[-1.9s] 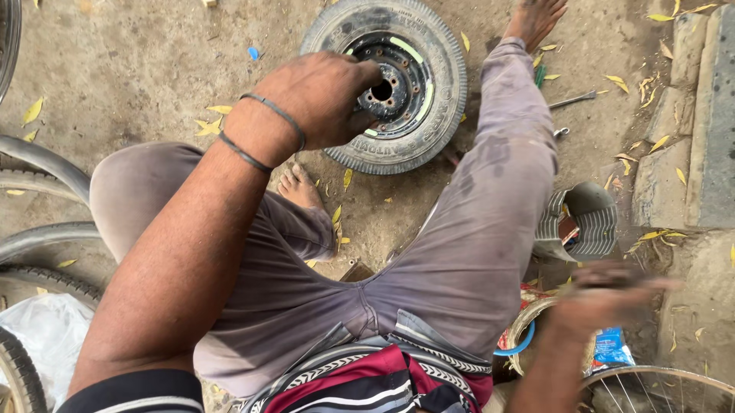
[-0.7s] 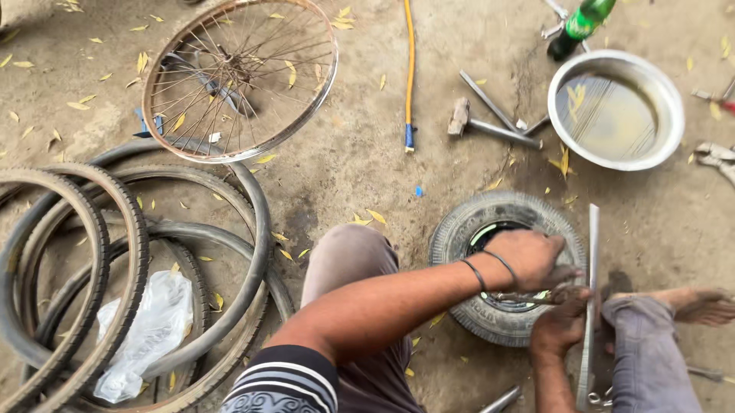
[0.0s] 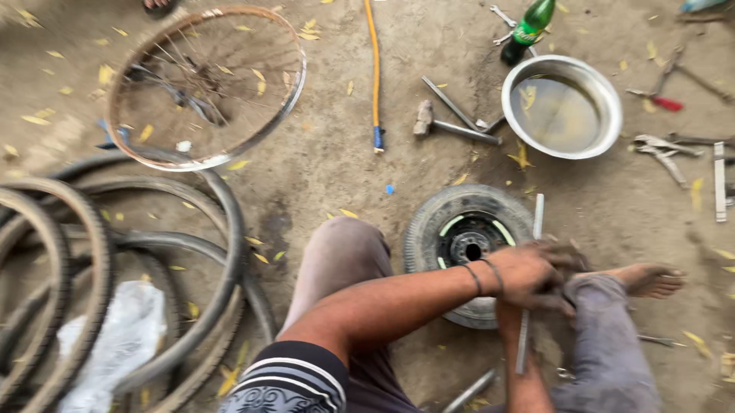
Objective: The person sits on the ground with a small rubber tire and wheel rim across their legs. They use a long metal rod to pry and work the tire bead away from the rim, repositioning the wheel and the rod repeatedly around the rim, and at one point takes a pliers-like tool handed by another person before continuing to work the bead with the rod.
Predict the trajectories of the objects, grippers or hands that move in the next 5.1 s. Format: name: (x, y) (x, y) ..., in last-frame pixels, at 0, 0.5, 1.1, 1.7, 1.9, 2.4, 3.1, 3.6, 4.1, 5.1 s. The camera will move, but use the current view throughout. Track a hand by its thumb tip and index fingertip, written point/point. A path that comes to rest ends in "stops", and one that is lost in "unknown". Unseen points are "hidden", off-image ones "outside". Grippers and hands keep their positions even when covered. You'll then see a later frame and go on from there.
long metal T-handle wrench rod: (531, 287) (541, 282) (549, 276) (528, 281) (538, 271) (507, 279) (551, 286) (520, 280) (533, 279) (517, 238)
left hand: (554, 313)/(554, 297) (528, 315)/(536, 309) (542, 284)/(556, 277) (527, 282)/(539, 281) (543, 282)/(558, 275) (513, 279)/(517, 283) (545, 295)/(541, 275) (545, 293)/(526, 236) (545, 295)/(532, 243) (554, 296)/(572, 286)
right hand: (515, 271)/(529, 258) (508, 266)/(531, 245) (507, 273)/(517, 267) (499, 269)/(505, 266) (500, 268)/(516, 257) (491, 279)/(497, 276) (501, 269)/(511, 276) (488, 267)/(502, 268) (505, 275)/(508, 264) (472, 257)/(485, 242)

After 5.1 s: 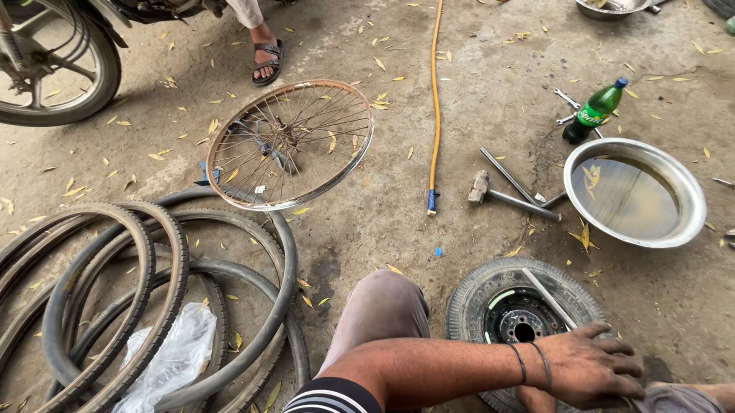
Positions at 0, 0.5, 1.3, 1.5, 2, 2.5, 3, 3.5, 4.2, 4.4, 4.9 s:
long metal T-handle wrench rod: (574, 328) (590, 349) (597, 382) (583, 368) (596, 365) (586, 356) (601, 367) (597, 380) (589, 368) (579, 370) (589, 367)
left hand: (620, 408)/(644, 400) (607, 389)/(619, 376) outside/(609, 407) outside/(626, 388) outside/(611, 403) (616, 401)/(618, 390) (595, 382)/(632, 366) outside/(614, 393) (593, 384)/(618, 385) outside/(605, 405) (606, 375)/(626, 310)

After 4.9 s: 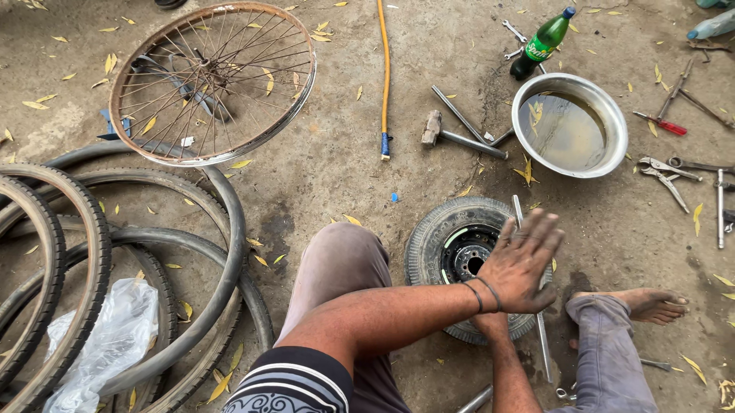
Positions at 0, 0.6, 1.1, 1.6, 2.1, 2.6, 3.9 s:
long metal T-handle wrench rod: (533, 287) (527, 294) (523, 288) (533, 291) (527, 299) (503, 297) (521, 274)
left hand: (549, 292)/(569, 234) (555, 215)/(548, 187) (535, 211)/(532, 188) (524, 224)/(522, 208) (496, 247)/(501, 230) (456, 293)/(471, 290) (531, 296)/(552, 278)
right hand: (459, 286)/(479, 262) (502, 292)/(534, 252) (504, 281)/(514, 281) (530, 294)/(564, 265) (511, 302)/(505, 294) (494, 296)/(483, 290) (456, 306)/(460, 294)

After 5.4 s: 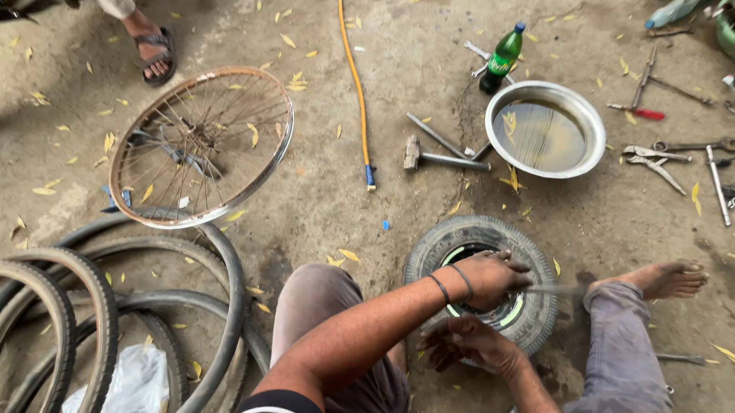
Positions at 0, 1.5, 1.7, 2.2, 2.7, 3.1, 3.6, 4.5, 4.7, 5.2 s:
long metal T-handle wrench rod: (511, 289) (494, 275) (493, 271) (498, 257) (500, 261) (497, 266) (491, 265) (496, 257) (503, 261) (507, 291)
bunch of red-handled pliers and socket wrenches: hidden hidden hidden hidden (235, 31) (235, 31) (235, 31) (267, 66) (264, 69) (307, 159)
left hand: (508, 303)/(533, 286) (502, 254)/(472, 213) (503, 292)/(531, 282) (517, 253)/(500, 219) (533, 282)/(534, 262) (505, 256)/(509, 207) (526, 274)/(530, 257) (275, 17)/(201, 16) (283, 37)/(290, 48) (326, 176)/(318, 171)
right hand: (446, 339)/(430, 335) (453, 328)/(457, 315) (455, 329)/(460, 317) (457, 322)/(464, 315) (452, 323)/(456, 305) (453, 324)/(460, 314) (506, 299)/(513, 291) (472, 299)/(463, 252) (447, 266)/(466, 276) (440, 292)/(462, 298)

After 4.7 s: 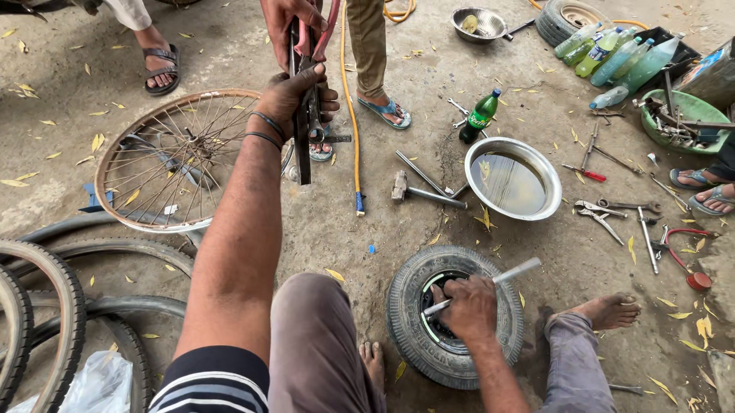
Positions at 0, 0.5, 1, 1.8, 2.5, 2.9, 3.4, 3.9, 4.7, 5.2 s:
long metal T-handle wrench rod: (482, 286) (485, 312) (463, 305) (454, 313) (460, 325) (482, 278) (469, 283) (470, 292) (480, 274) (470, 264)
bunch of red-handled pliers and socket wrenches: (307, 98) (314, 179) (274, 253) (278, 268) stops
left hand: (315, 74)/(318, 83) (325, 198)/(317, 192) (291, 239)/(288, 229) (417, 230)/(412, 215) (484, 285)/(482, 241) (482, 283)/(482, 280) (498, 272)/(501, 264) (506, 281)/(513, 268) (518, 250)/(517, 236) (511, 244)/(505, 238)
right hand: (433, 288)/(449, 298) (426, 310)/(445, 317) (405, 309)/(422, 312) (496, 277)/(500, 279) (461, 336)/(458, 350) (518, 292)/(537, 291) (503, 320)/(508, 322) (502, 348)/(506, 374) (481, 294)/(486, 301) (479, 284)/(482, 289)

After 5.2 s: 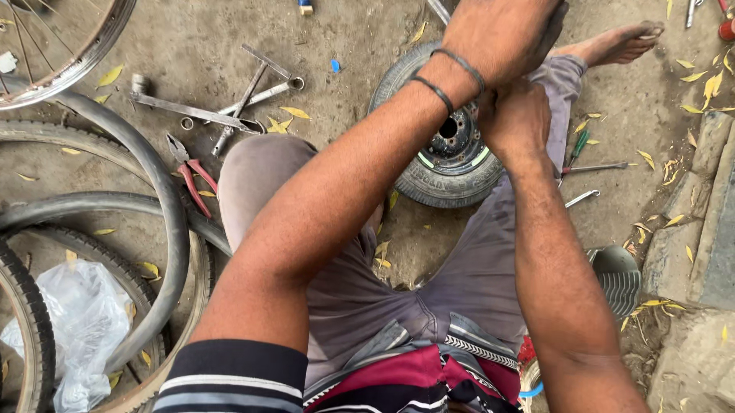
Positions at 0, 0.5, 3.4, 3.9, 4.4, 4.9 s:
long metal T-handle wrench rod: (482, 63) (484, 79) hidden (448, 29) (478, 45) (471, 62)
left hand: (556, 18)/(547, 8) (523, 15)/(511, 17) unknown
right hand: (490, 89)/(494, 94) (480, 86)/(500, 73) (497, 384)/(506, 381) (509, 347)/(511, 352) (576, 337)/(581, 333) (606, 288)/(610, 281)

